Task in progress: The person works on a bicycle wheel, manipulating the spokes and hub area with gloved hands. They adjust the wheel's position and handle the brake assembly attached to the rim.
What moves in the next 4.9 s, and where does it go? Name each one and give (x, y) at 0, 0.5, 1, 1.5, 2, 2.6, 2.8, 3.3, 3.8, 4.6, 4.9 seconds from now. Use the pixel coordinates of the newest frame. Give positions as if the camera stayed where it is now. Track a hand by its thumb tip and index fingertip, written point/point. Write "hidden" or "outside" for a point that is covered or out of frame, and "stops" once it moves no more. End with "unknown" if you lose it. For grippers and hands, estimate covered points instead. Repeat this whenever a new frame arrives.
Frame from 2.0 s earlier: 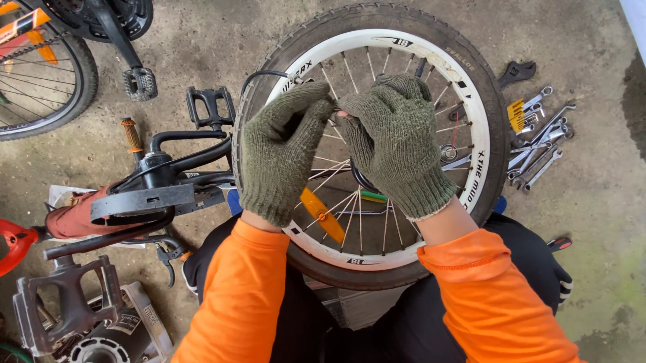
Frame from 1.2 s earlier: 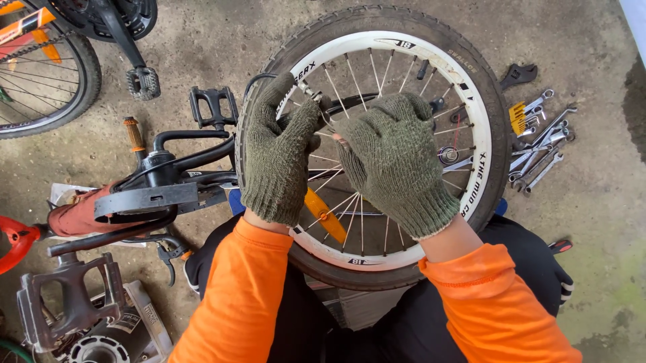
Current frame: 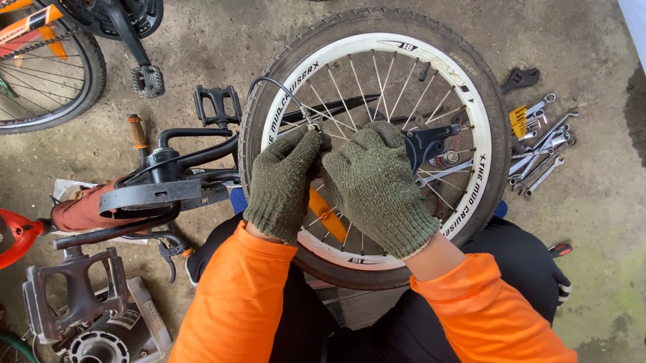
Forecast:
black drum brake assembly: (414, 151) (414, 151) (382, 149) (378, 154) (378, 154) (368, 147) (369, 147) (375, 147) (373, 150) (376, 151) (381, 147)
left hand: (312, 136)/(322, 134) (316, 130)/(322, 131) (324, 119)/(326, 125) (329, 121)/(329, 119) (326, 122)/(330, 122) (326, 127)/(324, 121) (323, 117)/(317, 115) (321, 136)/(317, 134) (324, 144)/(315, 137) (324, 140)/(321, 135) (340, 137)/(322, 124)
right hand: (330, 175)/(329, 162) (413, 120)/(449, 88) (376, 120)/(407, 63) (362, 120)/(353, 77) (359, 129)/(362, 83) (336, 148)/(338, 99) (339, 145)/(339, 103) (340, 139)/(341, 103) (336, 133)/(337, 98) (345, 120)/(379, 74) (379, 117)/(401, 85)

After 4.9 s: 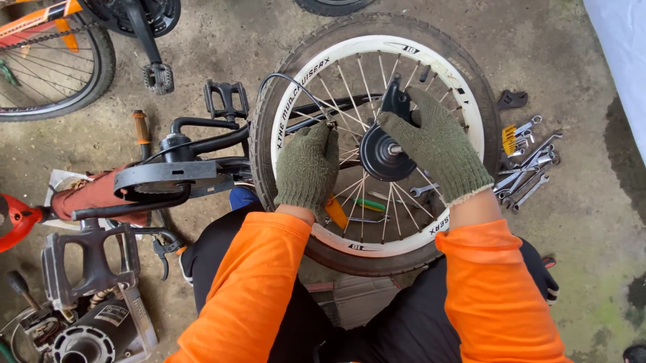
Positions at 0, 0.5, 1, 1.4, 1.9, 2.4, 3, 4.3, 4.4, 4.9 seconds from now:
bicycle wheel with white rim: (376, 144) (376, 144) (406, 114) (378, 122) (374, 138) stops
black drum brake assembly: (389, 143) (389, 140) (399, 114) (390, 127) (388, 131) (383, 132) stops
left hand: (347, 138)/(330, 125) (334, 118)/(324, 120) (340, 114)/(338, 115) (352, 129)/(342, 111) (356, 117)/(344, 115) (350, 118)/(342, 107) (353, 127)/(342, 116) (355, 116)/(358, 119) (356, 115)/(360, 120) (358, 125)/(360, 120)
right hand: (387, 118)/(407, 92) (390, 110)/(400, 94) (389, 84)/(403, 51) (379, 99)/(386, 73) (381, 104)/(384, 82) (371, 95)/(373, 82) (371, 92)/(369, 87) (370, 95)/(369, 86) (372, 96)/(370, 86) (366, 93)/(369, 84)

